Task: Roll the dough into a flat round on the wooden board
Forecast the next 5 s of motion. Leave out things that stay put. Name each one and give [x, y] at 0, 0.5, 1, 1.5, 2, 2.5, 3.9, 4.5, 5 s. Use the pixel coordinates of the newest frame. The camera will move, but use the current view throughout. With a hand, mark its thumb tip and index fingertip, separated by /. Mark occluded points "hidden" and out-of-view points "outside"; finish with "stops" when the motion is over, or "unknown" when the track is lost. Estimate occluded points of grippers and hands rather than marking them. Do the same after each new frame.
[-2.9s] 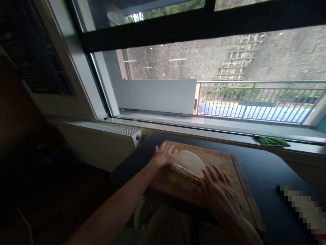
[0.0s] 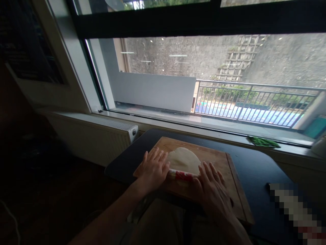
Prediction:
wooden rolling pin with red and white label: [182, 176] [182, 165] [175, 177] [185, 170] [187, 175] [178, 176] [199, 165] [202, 161] [196, 163]
left hand: [169, 163]/[168, 154] [173, 147]/[170, 143] [163, 150]/[165, 146] [182, 137]/[180, 139] [179, 141]/[178, 139] [171, 147]/[172, 144] [185, 133]/[184, 137] [186, 140]/[188, 139] [177, 153]/[182, 148]
right hand: [197, 180]/[199, 167] [196, 161]/[197, 156] [196, 199]/[187, 181] [204, 197]/[199, 180] [208, 199]/[200, 182] [200, 207]/[192, 184] [218, 178]/[215, 169] [219, 174]/[218, 165] [218, 176]/[215, 166]

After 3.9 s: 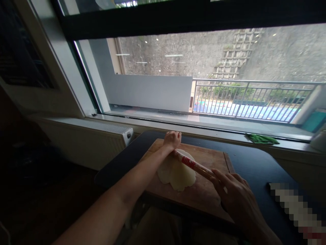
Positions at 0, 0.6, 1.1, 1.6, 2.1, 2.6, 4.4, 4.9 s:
wooden rolling pin with red and white label: [195, 167] [198, 162] [192, 165] [199, 159] [194, 164] [199, 162] hidden [185, 168]
left hand: [180, 133]/[179, 137] [182, 141]/[184, 139] [172, 155]/[177, 149] [182, 146]/[184, 138] [177, 150]/[179, 143] [186, 138]/[187, 136] unknown
right hand: [214, 181]/[211, 170] [216, 175]/[214, 165] [215, 178]/[212, 167] [220, 171]/[218, 163] [216, 178]/[213, 168] [220, 179]/[216, 167] [222, 218]/[216, 202] [203, 145]/[201, 142]

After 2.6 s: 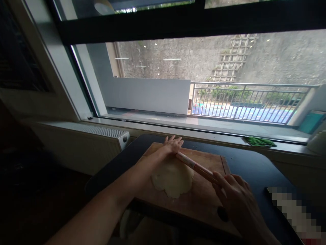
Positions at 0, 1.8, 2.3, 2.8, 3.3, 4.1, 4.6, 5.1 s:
wooden rolling pin with red and white label: [195, 167] hidden [180, 174] [185, 182] [177, 178] [177, 184] [180, 188] [189, 192]
right hand: [216, 186]/[212, 174] [218, 230]/[212, 212] [199, 150]/[197, 147] [187, 154]/[185, 152] [171, 153]/[173, 147] [172, 156]/[173, 150] [182, 158]/[183, 154] [197, 171]/[195, 162]

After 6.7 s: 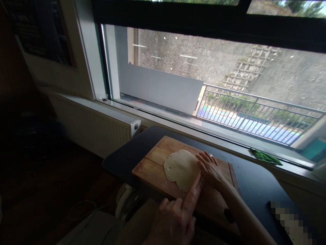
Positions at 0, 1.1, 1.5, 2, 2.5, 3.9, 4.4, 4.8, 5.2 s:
wooden rolling pin with red and white label: [197, 183] [188, 172] [189, 175] [189, 187] [189, 178] [196, 184] [192, 184] [188, 176] [183, 190]
left hand: [191, 219]/[198, 189] [173, 159]/[173, 162] [174, 158]/[174, 160] [170, 167]/[171, 161] [176, 157]/[177, 150] [187, 161]/[186, 148] [182, 170]/[184, 160] [185, 147]/[182, 144] [174, 167]/[180, 158]
right hand: [200, 162]/[196, 156] [198, 162]/[198, 158] [198, 167]/[199, 160] [193, 205]/[197, 182] [193, 180]/[195, 168] [203, 184]/[198, 189] [205, 198]/[199, 186] [201, 187]/[198, 179] [199, 211]/[192, 192]

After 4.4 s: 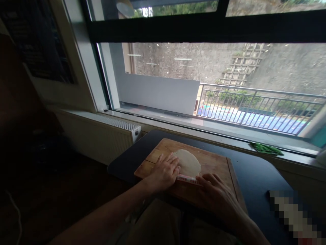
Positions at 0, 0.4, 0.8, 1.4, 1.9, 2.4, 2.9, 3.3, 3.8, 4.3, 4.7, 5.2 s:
wooden rolling pin with red and white label: [188, 180] [186, 173] [180, 186] [185, 178] [193, 173] [177, 178] [186, 176] [183, 177] [186, 176] [198, 171] [186, 178] [197, 171]
left hand: [179, 168]/[181, 159] [181, 146]/[179, 144] [171, 166]/[176, 157] [182, 149]/[184, 146] [187, 152]/[186, 149] [169, 158]/[172, 152] [186, 148]/[184, 144] [180, 151]/[179, 146] [179, 149]/[180, 147] [192, 144]/[191, 141] [175, 152]/[176, 149] [191, 140]/[191, 138]
right hand: [201, 191]/[195, 182] [197, 182]/[194, 175] [196, 204]/[188, 187] [202, 200]/[196, 184] [204, 188]/[201, 177] [195, 205]/[186, 185] [203, 200]/[195, 180] [204, 206]/[195, 185] [209, 204]/[200, 182] [218, 190]/[214, 175] [211, 203]/[203, 183] [219, 193]/[214, 177]

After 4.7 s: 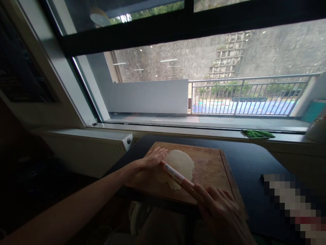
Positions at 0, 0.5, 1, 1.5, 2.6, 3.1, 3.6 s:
wooden rolling pin with red and white label: [179, 179] [189, 169] [183, 173] [185, 171] [191, 167] [196, 164] [193, 169]
left hand: [166, 154]/[168, 151] [181, 138]/[182, 136] [173, 149]/[173, 145] [176, 148]/[176, 145] [176, 149]/[179, 143] [186, 144]/[188, 143] [191, 142]/[192, 140]
right hand: [203, 200]/[192, 181] [210, 187]/[204, 172] [201, 192]/[192, 174] [204, 191]/[195, 173] [211, 184]/[206, 171] [217, 178]/[213, 168] [206, 190]/[203, 178]

